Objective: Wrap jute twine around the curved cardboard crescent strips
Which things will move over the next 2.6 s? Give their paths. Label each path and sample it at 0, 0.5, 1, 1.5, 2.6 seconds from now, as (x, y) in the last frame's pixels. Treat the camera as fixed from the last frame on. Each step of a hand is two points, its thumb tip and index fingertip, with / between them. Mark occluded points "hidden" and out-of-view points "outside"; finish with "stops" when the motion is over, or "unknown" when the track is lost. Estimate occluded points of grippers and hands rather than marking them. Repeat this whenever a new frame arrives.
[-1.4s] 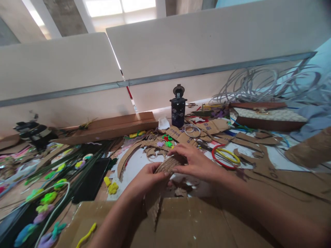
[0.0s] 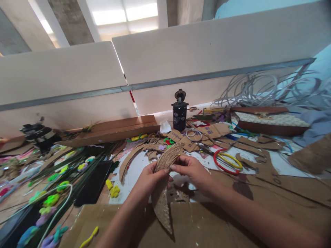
stack of cardboard crescent strips: (160, 179) (160, 181) (161, 186) (158, 183) (160, 188)
left hand: (173, 169)/(168, 166) (172, 174)/(168, 167) (172, 178)/(170, 168) (170, 171)/(167, 166) (171, 173)/(171, 166)
right hand: (171, 167)/(170, 166) (171, 165)/(171, 163) (171, 165)/(170, 162) (172, 160)/(171, 162) (173, 159)/(174, 166)

